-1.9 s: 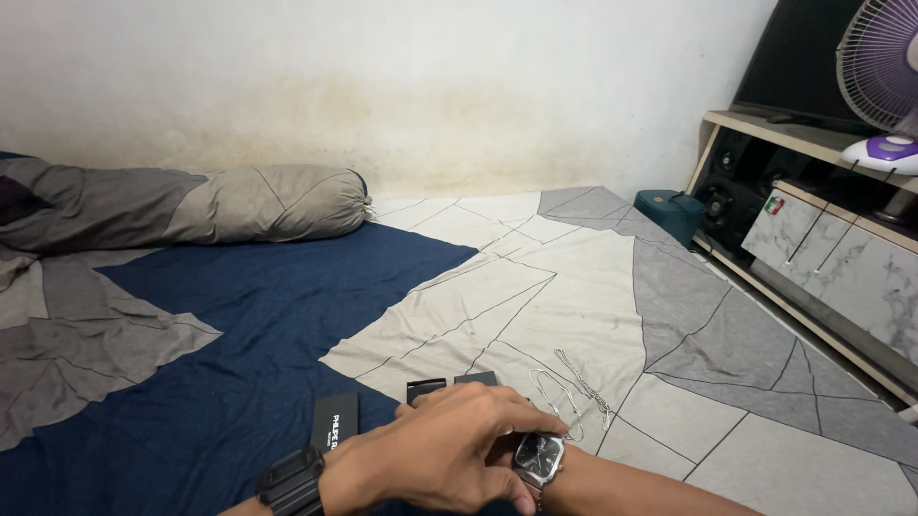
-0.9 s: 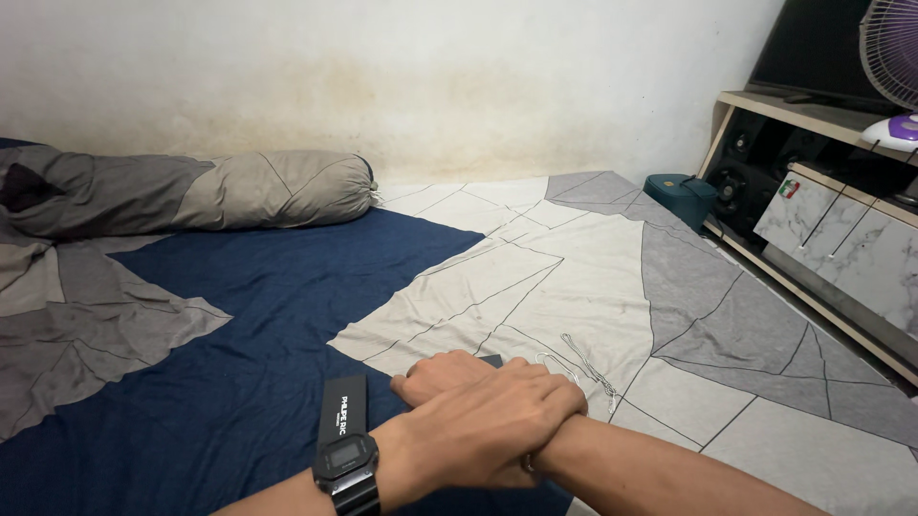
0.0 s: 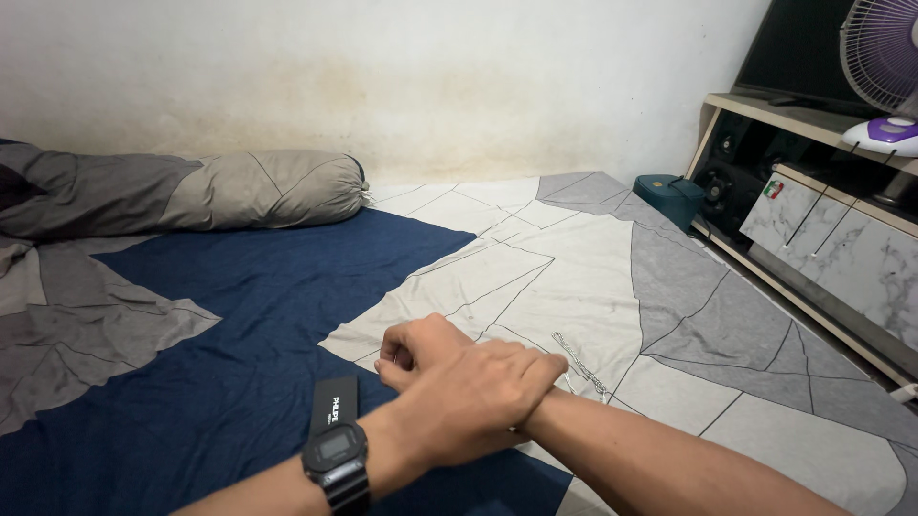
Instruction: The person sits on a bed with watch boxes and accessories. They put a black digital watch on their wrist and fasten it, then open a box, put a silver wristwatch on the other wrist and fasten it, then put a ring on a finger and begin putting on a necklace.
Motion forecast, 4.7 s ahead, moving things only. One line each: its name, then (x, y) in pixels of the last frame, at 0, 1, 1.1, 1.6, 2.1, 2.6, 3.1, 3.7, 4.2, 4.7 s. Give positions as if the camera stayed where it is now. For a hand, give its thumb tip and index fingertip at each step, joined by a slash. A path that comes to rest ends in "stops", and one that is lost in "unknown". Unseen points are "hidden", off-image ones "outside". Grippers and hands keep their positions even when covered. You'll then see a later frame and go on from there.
left hand: (525, 429)/(559, 367) (532, 430)/(549, 380) (536, 432)/(556, 374) (526, 452)/(561, 373) (470, 383)/(464, 330) (538, 330)/(559, 352) (560, 321)/(577, 322) (547, 335)/(609, 342) (548, 332)/(609, 340) (576, 315)/(590, 336)
right hand: (379, 369)/(387, 366) (400, 389)/(416, 378) (402, 386)/(419, 374) (426, 373)/(416, 342) (468, 348)/(492, 367) (456, 293)/(480, 317) (444, 257)/(466, 282) (444, 287)/(470, 304) (451, 292)/(478, 308) (426, 288)/(457, 303)

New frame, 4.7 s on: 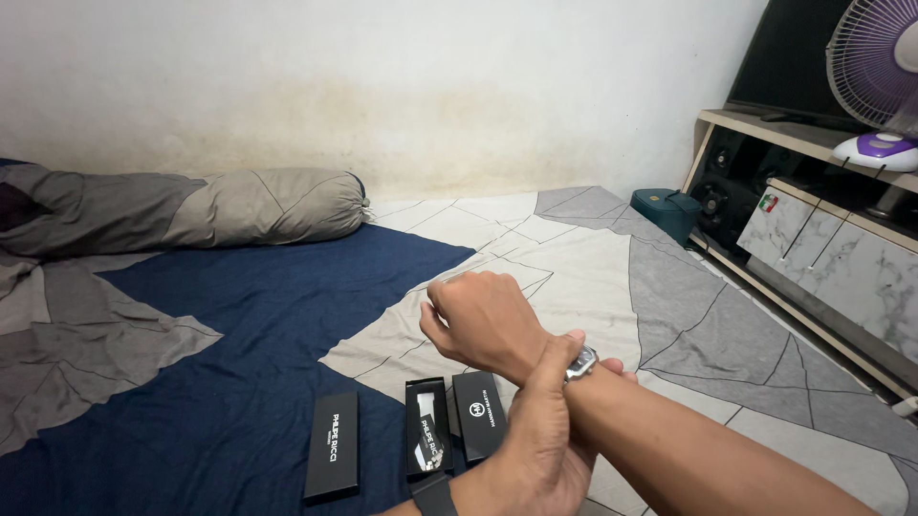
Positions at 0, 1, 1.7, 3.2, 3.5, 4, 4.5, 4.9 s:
silver ring with blue stone: (522, 403) (522, 403) (522, 403) (522, 403) (506, 372) (479, 322) (464, 311) (460, 294)
left hand: (572, 333)/(586, 353) (431, 393)/(405, 394) (389, 414)/(375, 407) (372, 409)/(382, 377) (405, 404)/(423, 375) (465, 350)/(468, 300) (472, 325)/(471, 303) (465, 299)/(467, 299)
right hand: (424, 306)/(455, 320) (497, 426)/(520, 420) (495, 412)/(500, 410) (534, 403)/(536, 392) (525, 408)/(528, 404) (492, 322)/(487, 319) (471, 300)/(472, 322) (470, 291)/(468, 314)

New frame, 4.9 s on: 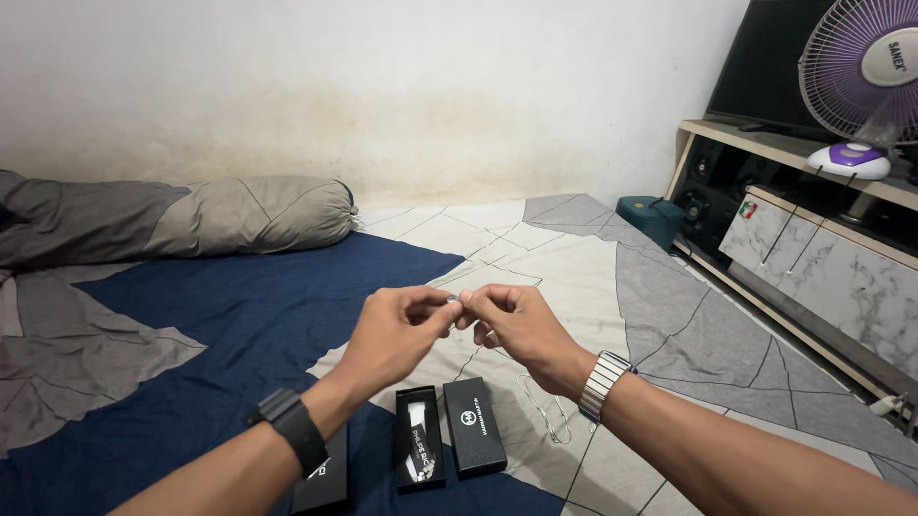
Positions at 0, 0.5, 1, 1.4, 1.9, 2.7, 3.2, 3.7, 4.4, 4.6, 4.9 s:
silver ring with blue stone: (453, 300) (441, 327) (444, 326) (443, 332) (400, 333) (438, 348) (425, 387) (415, 395) (409, 382) (388, 376) (358, 368)
left hand: (458, 305)/(460, 305) (437, 315)/(447, 344) (426, 354)/(419, 328) (405, 409)/(411, 363) (435, 448)/(431, 400) (446, 463)/(431, 429) (445, 479)/(427, 451) (443, 482)/(421, 463) (427, 464)/(437, 449) (386, 414)/(432, 385) (359, 390)/(404, 351)
right hand: (462, 297)/(461, 320) (443, 338)/(434, 326) (444, 343)/(441, 325) (445, 346)/(441, 331) (412, 338)/(396, 325) (446, 361)/(439, 345) (434, 400)/(423, 381) (425, 406)/(410, 389) (425, 391)/(404, 362) (438, 372)/(425, 340) (466, 386)/(454, 348)

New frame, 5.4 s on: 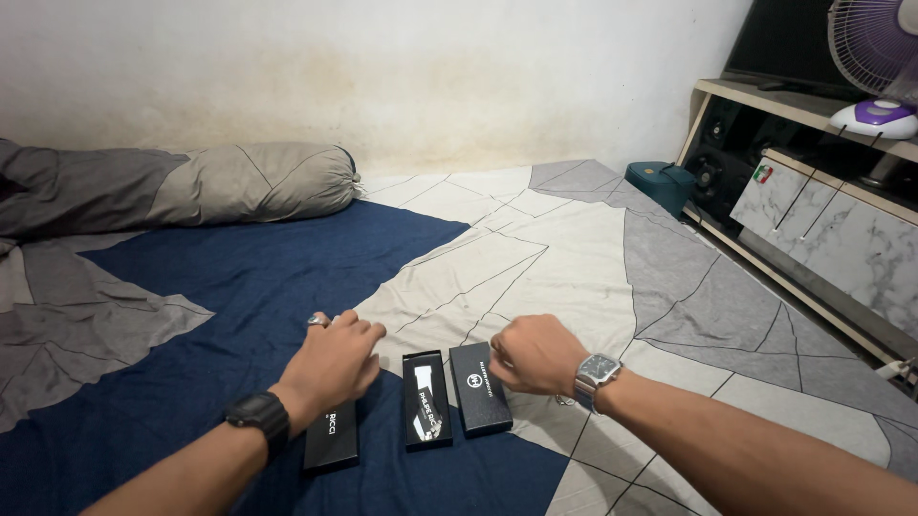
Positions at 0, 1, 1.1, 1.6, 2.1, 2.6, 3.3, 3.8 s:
silver ring with blue stone: (317, 320) (330, 329) (324, 333) (315, 333) (323, 335) (346, 331) (376, 328) hidden
silver chain necklace: (564, 400) (564, 400) (564, 400) (564, 400) (564, 400) (565, 378) (559, 378) (498, 338)
left hand: (373, 359)/(376, 336) (362, 363)/(381, 334) (363, 373)/(388, 330) (365, 384)/(397, 330) (370, 388)/(398, 339) (387, 385)/(415, 342) (420, 375)/(424, 357) (477, 307)/(476, 277)
right hand: (495, 357)/(516, 365) (509, 357)/(529, 367) (512, 355)/(532, 362) (561, 332)/(563, 330) (586, 345)/(587, 348) (557, 364)/(568, 363) (550, 341)/(558, 345) (493, 292)/(499, 305)

